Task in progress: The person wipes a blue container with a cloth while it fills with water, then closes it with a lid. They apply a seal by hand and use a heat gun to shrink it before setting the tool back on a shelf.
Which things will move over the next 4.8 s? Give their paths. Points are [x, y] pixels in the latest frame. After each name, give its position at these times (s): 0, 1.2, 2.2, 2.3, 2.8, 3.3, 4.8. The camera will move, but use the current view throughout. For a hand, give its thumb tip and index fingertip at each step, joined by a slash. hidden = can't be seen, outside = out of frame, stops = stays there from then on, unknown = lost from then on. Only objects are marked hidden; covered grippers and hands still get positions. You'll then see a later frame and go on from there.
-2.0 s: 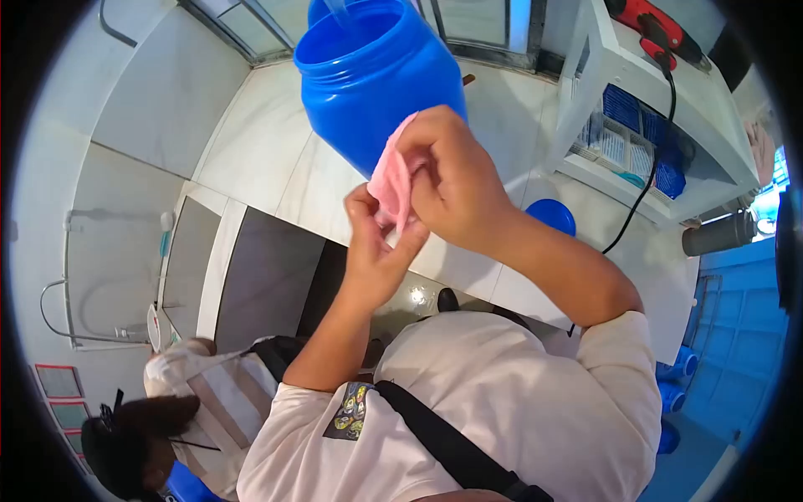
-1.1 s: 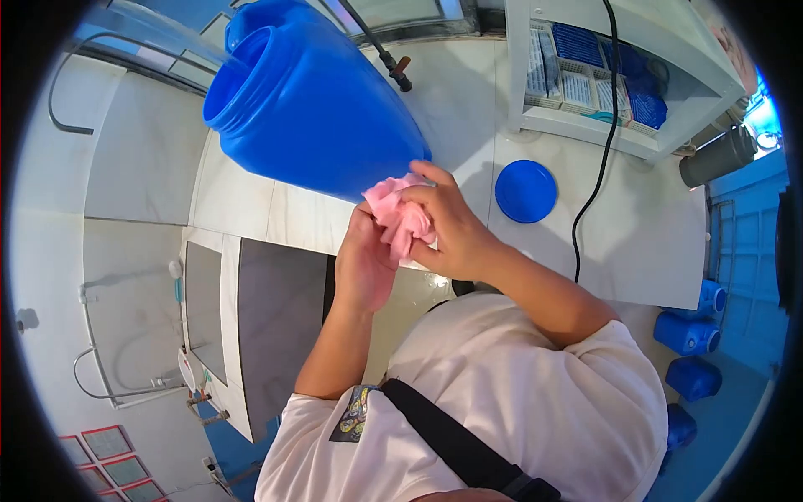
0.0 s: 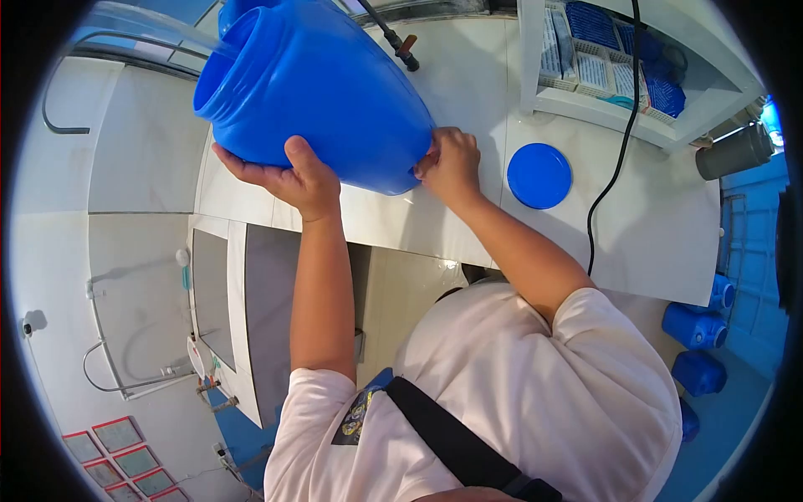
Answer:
pink cloth: [433, 146] [416, 88] [382, 76] [374, 60] [342, 3] outside hidden
right hand: [420, 169]/[429, 137] [414, 90]/[406, 77] [383, 75]/[373, 53] [392, 58]/[382, 43] outside outside [391, 48]/[380, 28]

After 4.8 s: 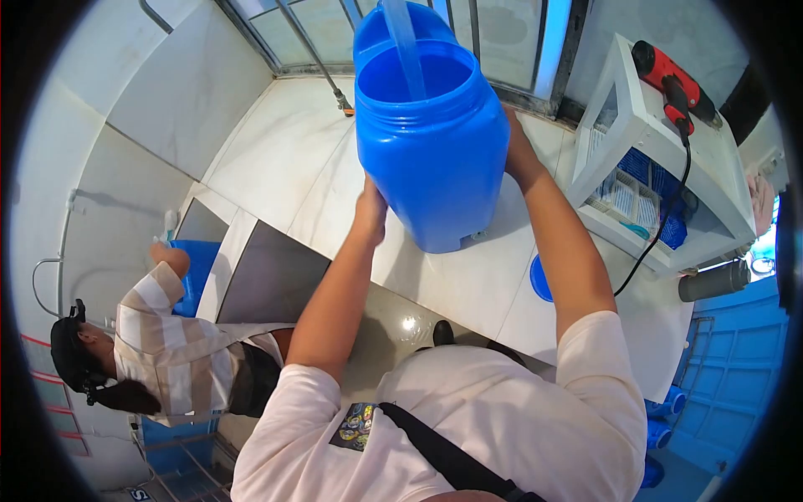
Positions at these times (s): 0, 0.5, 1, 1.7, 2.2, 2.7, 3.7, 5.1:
pink cloth: hidden [388, 208] [390, 206] outside hidden hidden [392, 205] [408, 173]
left hand: [370, 170]/[391, 175] [365, 230]/[372, 170] [363, 170]/[386, 161] outside [384, 15]/[392, 29] [389, 176]/[398, 169] [341, 207]/[348, 149] [464, 203]/[428, 150]
right hand: [482, 122]/[480, 101] [494, 138]/[496, 119] [483, 179]/[506, 116] [477, 179]/[501, 115] [476, 182]/[501, 117] [477, 182]/[501, 116] [478, 185]/[509, 115] [484, 183]/[506, 115]

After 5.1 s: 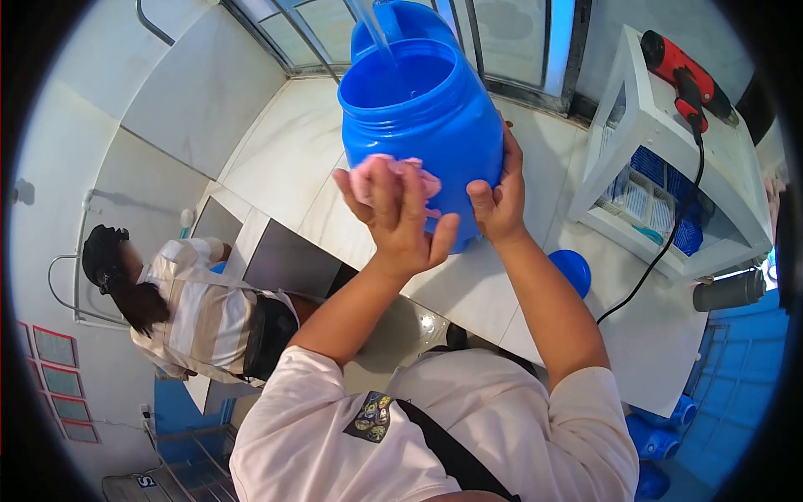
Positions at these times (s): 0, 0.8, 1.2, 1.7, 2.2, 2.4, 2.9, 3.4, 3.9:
pink cloth: [394, 182] [475, 135] [456, 46] [456, 51] [442, 187] [455, 222] [438, 232] [496, 194] [475, 79]
left hand: [455, 211]/[411, 159] [437, 306]/[337, 158] [366, 150]/[306, 85] [362, 149]/[312, 82] [317, 181]/[310, 81] [329, 169]/[313, 76] [331, 162]/[306, 75] [318, 155]/[297, 78] [306, 168]/[291, 86]
right hand: [474, 190]/[503, 118] [457, 186]/[478, 142] [470, 46]/[452, 48] [462, 36]/[436, 39] [423, 217]/[410, 202] [446, 246]/[425, 231] [454, 254]/[429, 237] [504, 169]/[494, 158] [483, 74]/[458, 77]

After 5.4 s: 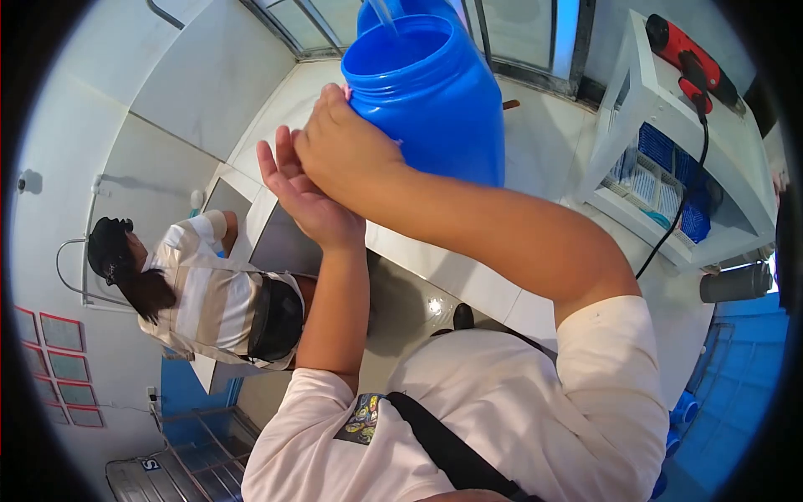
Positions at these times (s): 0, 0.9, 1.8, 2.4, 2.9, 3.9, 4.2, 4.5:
pink cloth: [348, 95] [361, 140] [378, 162] outside outside [407, 176] [412, 187] [415, 194]
left hand: [262, 185]/[268, 139] [320, 94]/[329, 73] [343, 101]/[354, 80] outside outside [368, 153]/[381, 126] [357, 74]/[376, 57] [389, 141]/[413, 138]
right hand: [335, 159]/[327, 131] [448, 152]/[473, 111] [448, 144]/[471, 105] [456, 140]/[479, 100] [456, 145]/[478, 105] [463, 149]/[487, 108] [465, 149]/[488, 109] [470, 150]/[494, 110]

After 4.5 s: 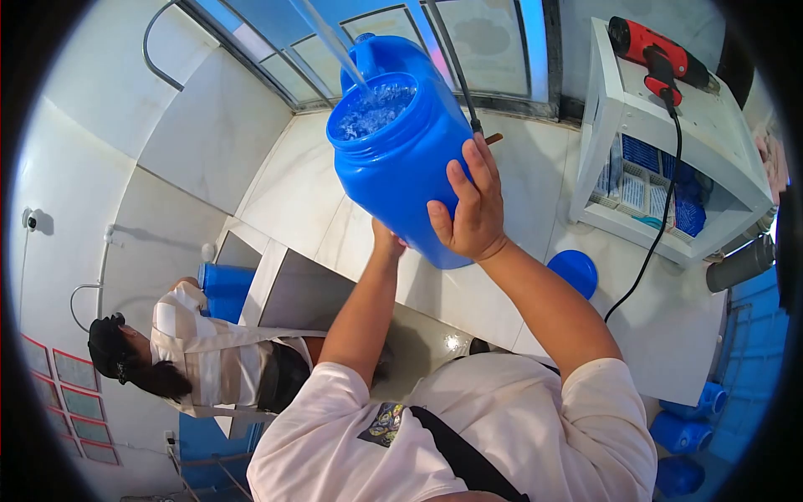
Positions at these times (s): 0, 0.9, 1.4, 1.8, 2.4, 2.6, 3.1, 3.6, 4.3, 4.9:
pink cloth: [401, 241] [418, 251] [414, 247] [567, 303] [709, 125] [708, 122] [720, 127] stops
round blue lid: [572, 275] [572, 275] [572, 275] [572, 275] [582, 281] [581, 279] [530, 300] [305, 229] [382, 103] [387, 102]
left hand: [371, 193]/[394, 186] [387, 211]/[411, 213] [416, 242]/[382, 218] [562, 321]/[549, 243] [574, 324]/[588, 277] [576, 316]/[586, 272] [529, 333]/[527, 272] [310, 279]/[283, 193] [389, 131]/[363, 90] [404, 123]/[403, 51]
right hand: [436, 201]/[450, 161] [498, 146]/[488, 123] [503, 190]/[508, 161] [564, 295]/[546, 279] [705, 131]/[708, 110] [703, 125]/[708, 110] [560, 215]/[570, 166] [483, 240]/[494, 222] [521, 227]/[526, 212] [537, 237]/[541, 215]

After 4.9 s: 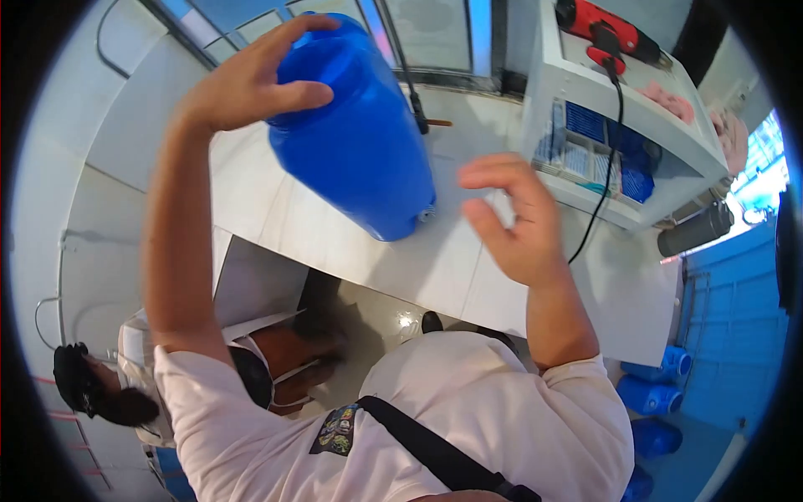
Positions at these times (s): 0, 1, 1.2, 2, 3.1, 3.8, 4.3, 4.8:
printed plastic shrink seal: hidden hidden [548, 122] [563, 186] [301, 64] [321, 93] [313, 104] [312, 106]
red and black heat gun: [607, 31] [607, 31] [607, 31] [607, 31] [607, 31] [607, 31] [601, 27] [606, 0]
left hand: [328, 93]/[333, 24] [312, 51]/[322, 35] [308, 57]/[322, 33] [568, 209]/[584, 160] [247, 81]/[248, 79] [337, 109]/[338, 10] [324, 83]/[326, 7] [311, 127]/[332, 11]
right hand: [470, 201]/[473, 179] [539, 146]/[541, 147] [545, 136]/[545, 135] [594, 183]/[597, 173] [311, 17]/[329, 29] outside [581, 5]/[607, 26] [600, 5]/[607, 20]

